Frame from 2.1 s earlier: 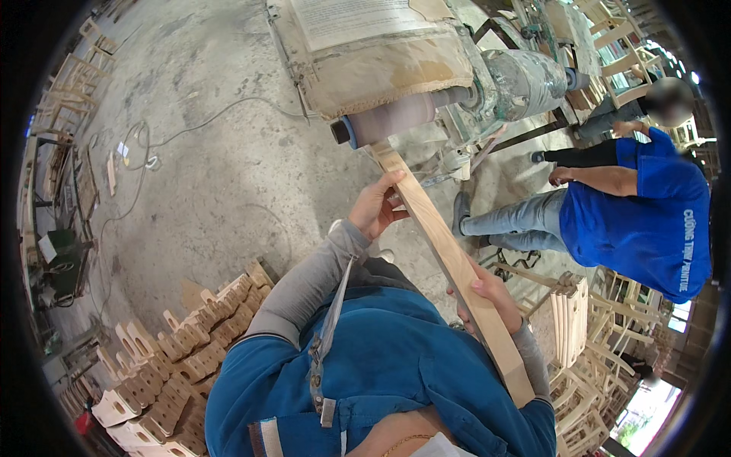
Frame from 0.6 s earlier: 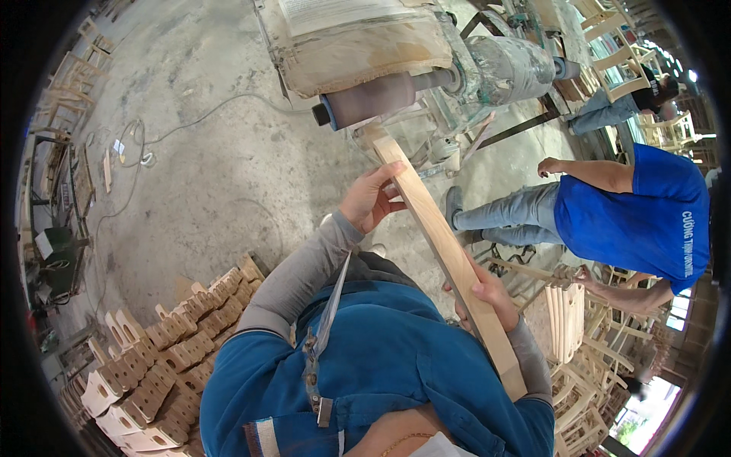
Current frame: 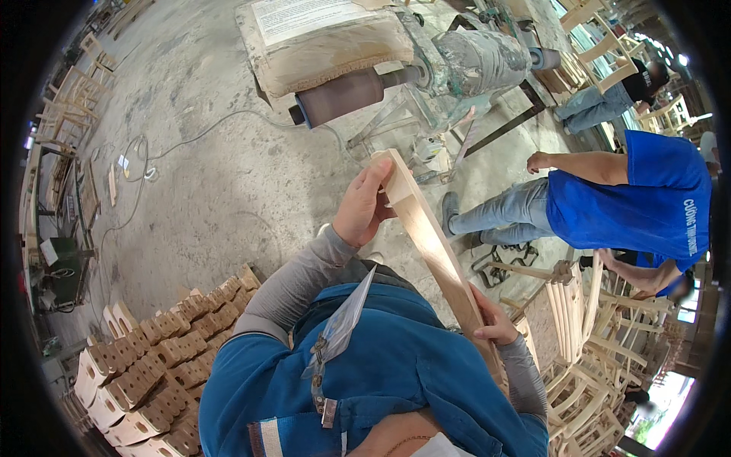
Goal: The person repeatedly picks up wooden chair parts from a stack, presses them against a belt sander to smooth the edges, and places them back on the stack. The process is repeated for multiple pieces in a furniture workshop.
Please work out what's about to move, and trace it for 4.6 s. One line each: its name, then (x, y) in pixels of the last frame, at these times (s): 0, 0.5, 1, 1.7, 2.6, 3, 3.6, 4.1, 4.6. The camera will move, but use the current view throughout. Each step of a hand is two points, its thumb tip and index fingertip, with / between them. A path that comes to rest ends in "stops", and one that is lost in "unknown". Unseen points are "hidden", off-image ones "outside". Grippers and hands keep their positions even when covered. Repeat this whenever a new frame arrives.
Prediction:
curved wooden chair rail with slots: (445, 265) (426, 247) (415, 222) (417, 202) (416, 222) (415, 222) (404, 220) (402, 224) (451, 290)
left hand: (386, 162)/(401, 165) (363, 181)/(377, 170) (349, 148)/(367, 153) (343, 131)/(360, 136) (356, 149)/(371, 156) (356, 136)/(366, 146) (349, 131)/(360, 142) (354, 138)/(365, 149) (428, 298)/(473, 258)
right hand: (477, 336)/(466, 284) (455, 319)/(463, 259) (423, 244)/(432, 210) (418, 206)/(424, 184) (440, 254)/(438, 222) (442, 214)/(400, 228) (423, 209)/(387, 220) (433, 227)/(393, 254) (457, 292)/(457, 274)

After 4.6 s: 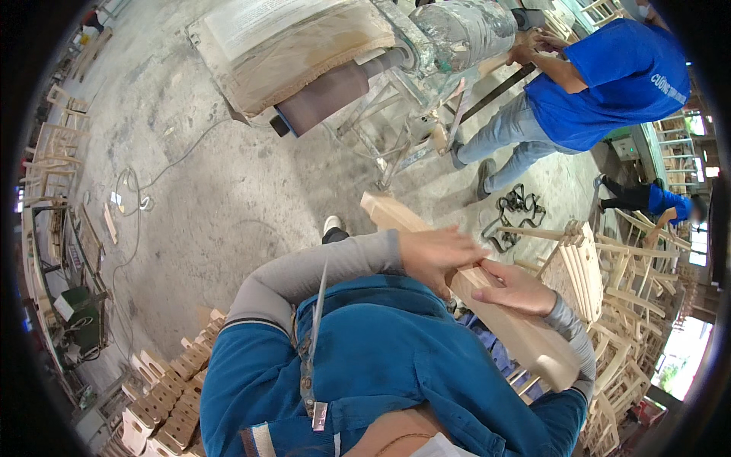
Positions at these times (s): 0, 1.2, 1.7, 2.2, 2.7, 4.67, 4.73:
curved wooden chair rail with slots: (471, 283) (459, 240) (435, 216) (428, 215) (421, 211) (426, 228) (426, 225)
left hand: (449, 294)/(489, 247) (402, 162)/(409, 167) (358, 141)/(373, 150) (345, 133)/(362, 143) (340, 130)/(358, 139) (364, 148)/(378, 158) (363, 146)/(377, 156)
right hand: (477, 289)/(474, 264) (478, 261)/(457, 236) (443, 211)/(424, 212) (424, 199)/(407, 205) (411, 192)/(398, 199) (438, 229)/(422, 230) (437, 225)/(420, 226)

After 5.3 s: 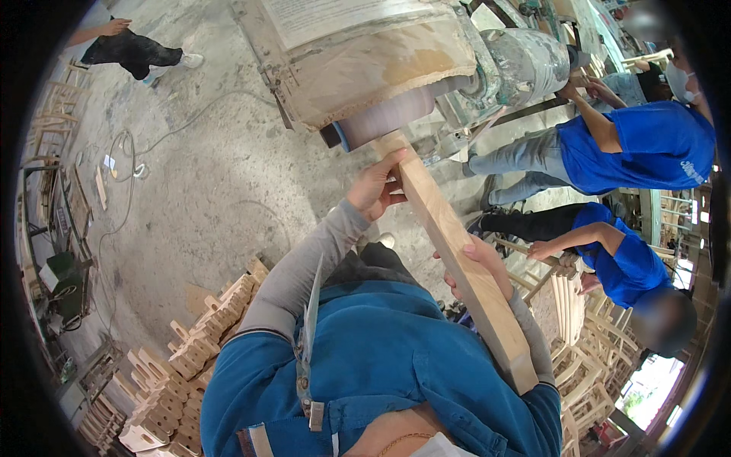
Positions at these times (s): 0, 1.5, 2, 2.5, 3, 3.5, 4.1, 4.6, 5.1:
curved wooden chair rail with slots: (460, 251) (487, 289) (467, 270) (463, 252) (465, 253) (468, 262) (468, 243) (470, 239) (481, 265)
left hand: (399, 150)/(408, 159) (455, 189)/(459, 192) (430, 181)/(420, 180) (412, 157)/(407, 165) (407, 152)/(408, 159) (423, 176)/(428, 181) (407, 164)/(421, 166) (403, 156)/(418, 158) (431, 196)/(441, 198)
right hand: (467, 247)/(446, 237) (502, 335)/(476, 302) (488, 270)/(446, 285) (473, 236)/(435, 242) (474, 231)/(435, 245) (483, 267)/(451, 279) (466, 255)/(476, 215) (467, 248)/(473, 208) (495, 286)/(491, 247)

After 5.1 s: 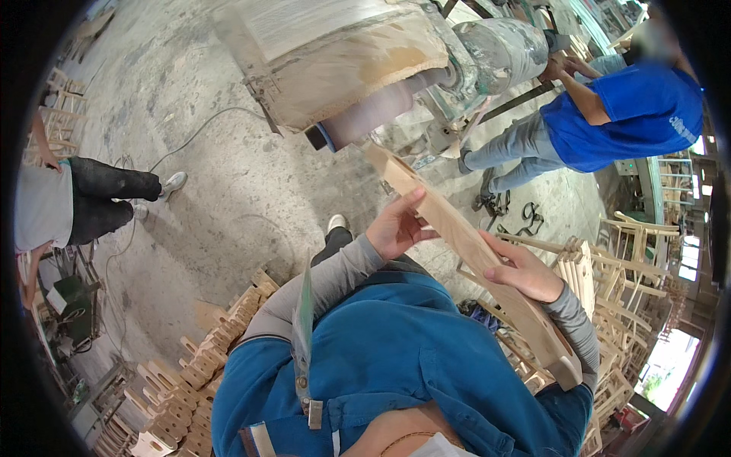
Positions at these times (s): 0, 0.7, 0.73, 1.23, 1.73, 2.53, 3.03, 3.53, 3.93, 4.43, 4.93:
curved wooden chair rail with slots: (474, 251) (402, 182) (397, 179) (383, 156) (388, 151) (422, 165) (471, 208) (498, 252) (494, 278) (490, 300) (531, 324)
left hand: (417, 188)/(428, 190) (347, 168)/(359, 170) (347, 167)/(359, 169) (336, 160)/(348, 155) (336, 153)/(347, 145) (354, 141)/(366, 135) (386, 165)/(403, 155) (432, 204)/(444, 202) (473, 244)/(475, 243) (489, 290)/(496, 282) (521, 279)/(514, 267)
right hand: (488, 270)/(483, 233) (453, 210)/(460, 182) (446, 203)/(453, 175) (403, 166)/(409, 141) (403, 160)/(410, 135) (480, 223)/(496, 189) (534, 291)/(560, 261) (560, 317)/(580, 292) (534, 368)/(540, 324) (474, 314)/(503, 290) (532, 324)/(538, 317)

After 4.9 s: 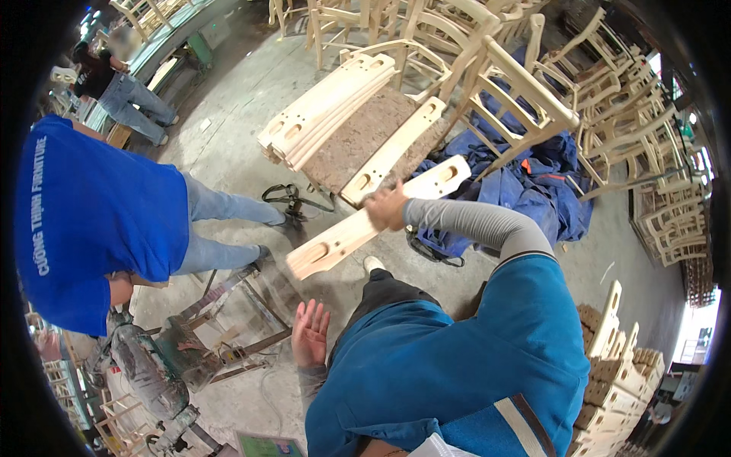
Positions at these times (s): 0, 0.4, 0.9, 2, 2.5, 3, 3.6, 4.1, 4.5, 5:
curved wooden chair rail with slots: (379, 216) (396, 147) (394, 151) hidden hidden hidden hidden hidden hidden hidden
curved wooden chair rail with slots: hidden hidden hidden outside outside outside outside outside outside (296, 456)
left hand: (303, 318)/(301, 303) (308, 299)/(308, 295) (314, 300)/(313, 298) outside/(377, 456) outside outside outside outside outside outside/(268, 450)
right hand: (377, 219)/(368, 202) (404, 149)/(389, 137) (392, 150)/(372, 143) outside outside outside unknown

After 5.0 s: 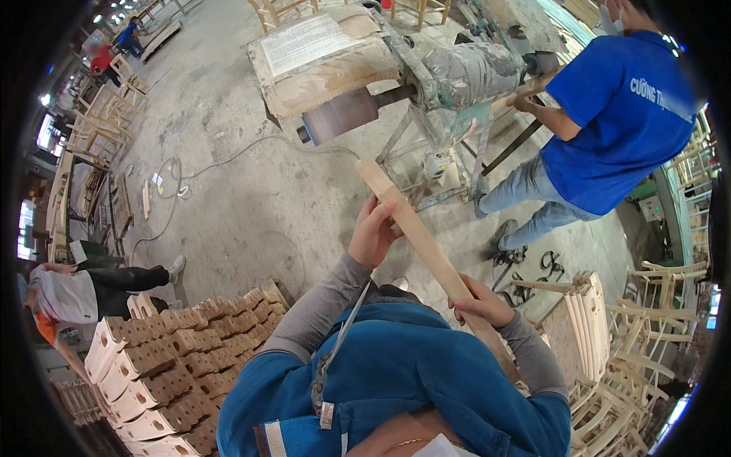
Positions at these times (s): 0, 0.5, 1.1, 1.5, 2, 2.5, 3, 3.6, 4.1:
curved wooden chair rail with slots: (440, 267) (413, 239) (388, 204) (384, 197) (383, 197) (382, 198) (383, 198) (374, 195) (377, 208)
left hand: (388, 201)/(396, 193) (370, 178)/(382, 185) (354, 157)/(367, 164) (350, 149)/(365, 158) (351, 152)/(365, 159) (354, 153)/(369, 161) (353, 153)/(368, 160) (351, 149)/(366, 157) (353, 156)/(368, 163)
right hand: (456, 304)/(448, 275) (425, 252)/(419, 232) (395, 208)/(396, 201) (390, 199)/(393, 193) (385, 197)/(389, 192) (389, 204)/(395, 195) (389, 199)/(395, 196) (385, 198)/(391, 191) (391, 215)/(397, 205)

